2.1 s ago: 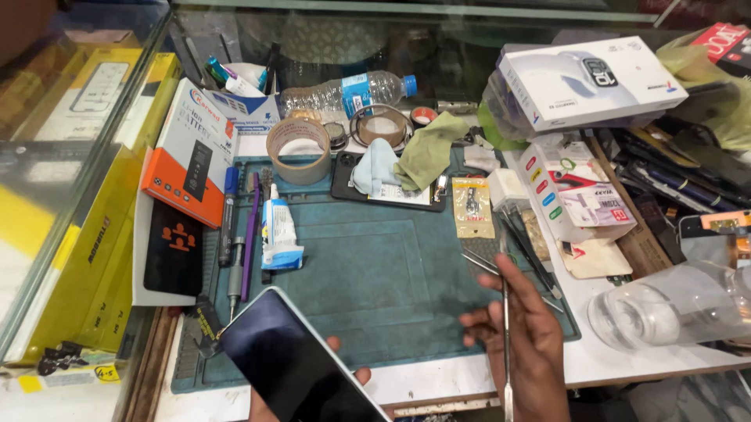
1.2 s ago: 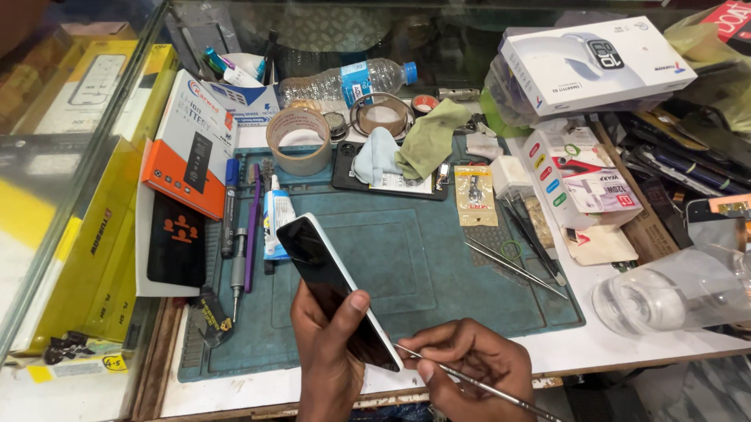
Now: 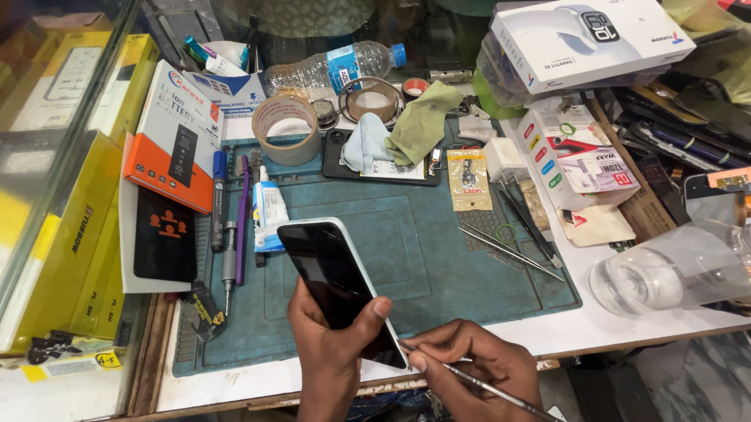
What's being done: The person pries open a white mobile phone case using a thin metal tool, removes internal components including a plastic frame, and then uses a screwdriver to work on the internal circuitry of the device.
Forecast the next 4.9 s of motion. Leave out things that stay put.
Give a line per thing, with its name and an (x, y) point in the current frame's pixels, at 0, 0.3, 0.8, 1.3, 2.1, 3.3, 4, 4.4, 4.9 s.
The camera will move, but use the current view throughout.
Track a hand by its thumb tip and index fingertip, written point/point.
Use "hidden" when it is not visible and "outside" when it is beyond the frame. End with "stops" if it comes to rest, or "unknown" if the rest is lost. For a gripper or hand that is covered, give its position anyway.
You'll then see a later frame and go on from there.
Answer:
smartphone with black screen: (340, 291) (332, 284) (322, 283) (339, 275) (354, 272) (343, 280) (325, 319) (325, 269) (318, 272)
thin metal pry tool: (481, 383) (444, 390) (411, 378) (421, 360) (487, 350) (497, 330) (478, 248) (457, 361) (449, 371)
small SIM card tray: hidden hidden hidden hidden hidden (408, 297) (405, 223) stops
left hand: (385, 298)/(354, 280) (372, 293)/(346, 270) (367, 283)/(339, 272) (378, 284)/(338, 255) (384, 281)/(355, 251) (365, 277)/(329, 241) (319, 301)/(333, 310) (346, 262)/(338, 261) (344, 264)/(329, 266)
right hand: (421, 358)/(438, 371) (408, 355)/(425, 372) (391, 358)/(399, 360) (409, 340)/(413, 328) (410, 302)/(411, 315) (430, 280)/(425, 290) (436, 200)/(433, 186) (417, 341)/(414, 330) (411, 352)/(402, 330)

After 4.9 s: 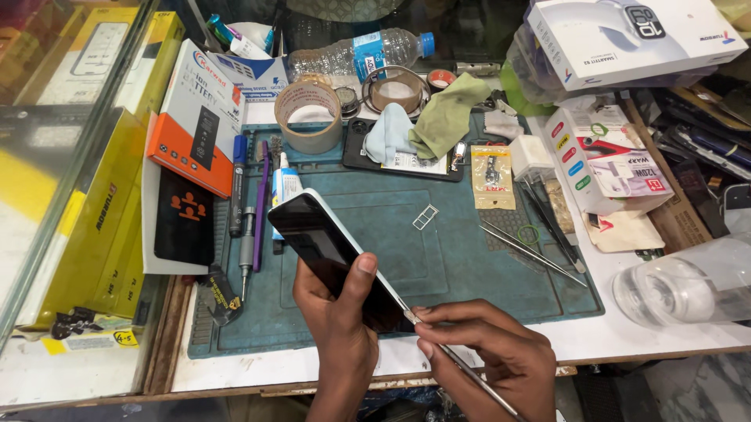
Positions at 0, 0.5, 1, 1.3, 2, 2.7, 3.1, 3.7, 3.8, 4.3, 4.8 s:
smartphone with black screen: (340, 263) (344, 265) (346, 265) (345, 263) (373, 265) (390, 277) (394, 287) (410, 298) (409, 299) (416, 305) (416, 303)
thin metal pry tool: (469, 372) (486, 373) (466, 379) (446, 379) (464, 351) (487, 346) (550, 342) (599, 290) (597, 297) (529, 378) (579, 364)
left hand: (367, 256)/(351, 257) (379, 264)/(358, 261) (387, 263)/(359, 257) (379, 261)/(358, 255) (404, 271)/(384, 243) (442, 292)/(398, 256) (451, 305)/(410, 262) (462, 323)/(424, 276) (464, 320)/(422, 275) (465, 311)/(415, 281) (468, 323)/(420, 280)
right hand: (430, 349)/(423, 326) (432, 343)/(428, 334) (426, 335)/(427, 336) (411, 333)/(413, 332) (419, 280)/(429, 278) (444, 263)/(450, 260) (453, 268)/(457, 267) (484, 283)/(498, 290) (487, 284)/(496, 287) (483, 298)/(502, 333) (478, 295)/(515, 317)

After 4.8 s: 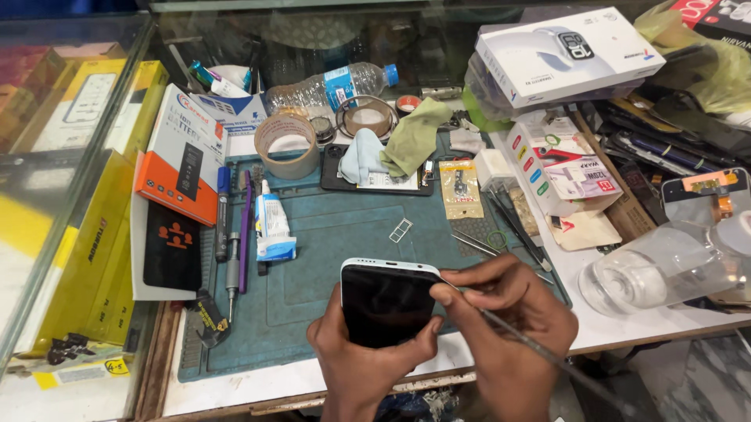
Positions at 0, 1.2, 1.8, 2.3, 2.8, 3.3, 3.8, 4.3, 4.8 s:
smartphone with black screen: (388, 305) (390, 305) (387, 304) (388, 309) (388, 320) (340, 301) (331, 307) (331, 297) (341, 299)
thin metal pry tool: (534, 346) (563, 329) (548, 331) (512, 300) (509, 275) (501, 300) (555, 304) (491, 340) (487, 352)
left hand: (437, 319)/(391, 283) (403, 329)/(344, 312) (384, 325)/(336, 309) (376, 329)/(338, 311) (383, 338)/(371, 294) (343, 303)/(268, 280) (293, 302)/(284, 292) (316, 296)/(304, 271) (345, 294)/(335, 271)
right hand: (444, 292)/(476, 308) (436, 297)/(463, 297) (439, 300)/(461, 303) (434, 304)/(460, 304) (441, 317)/(466, 299) (424, 298)/(445, 296) (464, 292)/(468, 289) (410, 315)/(410, 312) (408, 314)/(419, 320)

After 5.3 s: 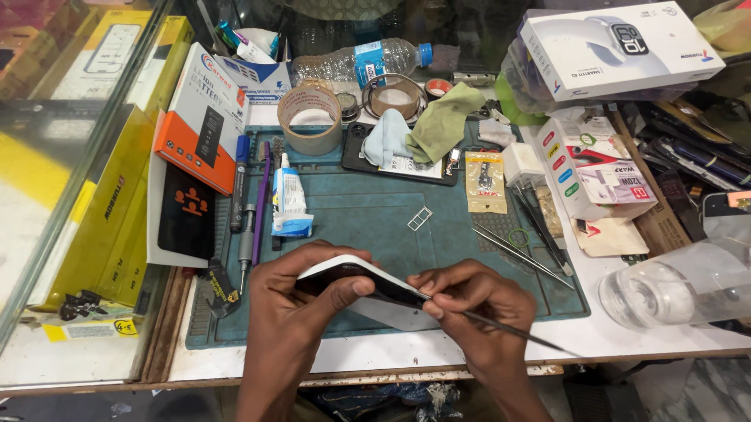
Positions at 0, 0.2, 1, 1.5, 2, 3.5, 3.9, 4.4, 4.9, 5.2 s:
smartphone with black screen: (366, 285) (367, 291) (353, 307) (356, 308) (348, 280) (366, 270) (372, 265) (380, 268) (380, 261) (372, 275)
thin metal pry tool: (502, 326) (483, 298) (457, 371) (501, 323) (450, 330) (533, 339) (483, 328) (493, 313) (545, 307) (505, 258)
left hand: (371, 285)/(367, 263) (367, 290)/(363, 267) (380, 307)/(374, 283) (381, 312)/(376, 285) (372, 277)/(367, 246) (397, 268)/(387, 252) (407, 266)/(394, 252) (414, 269)/(404, 258) (431, 270)/(344, 209) (419, 278)/(330, 231)
right hand: (429, 308)/(445, 312) (433, 305)/(447, 304) (408, 320)/(427, 340) (410, 308)/(432, 314) (402, 288)/(411, 294) (434, 278)/(447, 289) (428, 269)/(439, 287) (436, 261)/(446, 278) (433, 258)/(439, 259) (426, 272)/(437, 267)

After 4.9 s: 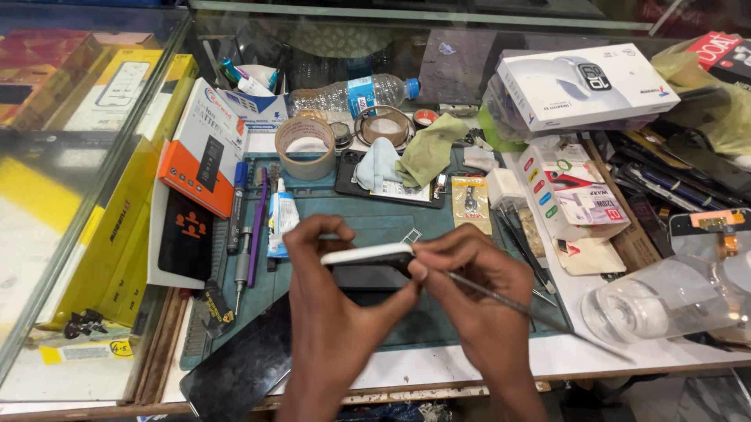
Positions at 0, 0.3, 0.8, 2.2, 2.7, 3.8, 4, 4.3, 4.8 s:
smartphone with black screen: (368, 270) (359, 286) (354, 280) (368, 311) (351, 330) (273, 353) (277, 350) (287, 345) (322, 308)
white phone back cover: hidden hidden hidden (383, 277) (387, 279) (440, 294) (421, 286) (423, 290) (450, 262)
thin metal pry tool: (522, 309) (484, 265) (505, 278) (515, 361) (507, 360) (561, 313) (502, 294) (504, 316) (534, 307)
left hand: (417, 278)/(334, 222) (406, 286)/(322, 242) (405, 295)/(346, 227) (378, 294)/(335, 240) (335, 293)/(363, 274) (258, 352)/(296, 294) (255, 342)/(285, 297) (242, 323)/(280, 272) (255, 298)/(286, 244)
right hand: (419, 267)/(424, 267) (412, 280)/(422, 275) (430, 274)/(428, 262) (435, 298)/(410, 300) (452, 293)/(439, 291) (485, 280)/(484, 297) (456, 278)/(458, 264) (461, 279)/(453, 257) (513, 263)/(502, 247)

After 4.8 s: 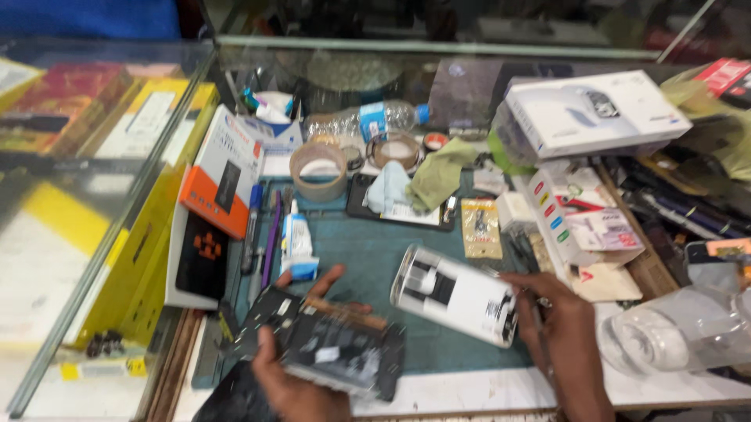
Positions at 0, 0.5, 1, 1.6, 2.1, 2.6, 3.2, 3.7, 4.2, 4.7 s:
smartphone with black screen: (326, 343) (397, 319) (389, 328) (389, 330) (403, 327) stops
white phone back cover: (454, 295) (489, 261) (474, 252) (482, 260) (482, 266) (476, 268) (392, 260) stops
thin metal pry tool: (542, 340) (583, 351) (558, 336) (543, 310) (545, 312) (541, 312) (500, 309) (473, 386) hidden hidden
small SIM card tray: (417, 269) (417, 269) (417, 269) (417, 269) (410, 264) (409, 258) (403, 256) stops
loose black phone display panel: (232, 399) (232, 399) (232, 399) (232, 399) (232, 399) (232, 399) (232, 399) (225, 391) (408, 350) outside
left hand: (261, 329)/(293, 275) (357, 306)/(352, 288) (347, 337)/(332, 321) (348, 350)/(327, 314) (414, 271)/(397, 261) (412, 265)/(396, 260) (362, 327)/(327, 273) outside/(188, 382) (367, 354)/(351, 321) (363, 330)/(346, 307)
right hand: (519, 293)/(508, 277) (551, 287)/(549, 270) (536, 276)/(532, 260) (540, 278)/(535, 262) (548, 272)/(536, 258) (536, 270)/(525, 258) (465, 258)/(455, 247) (443, 346)/(428, 330) outside outside

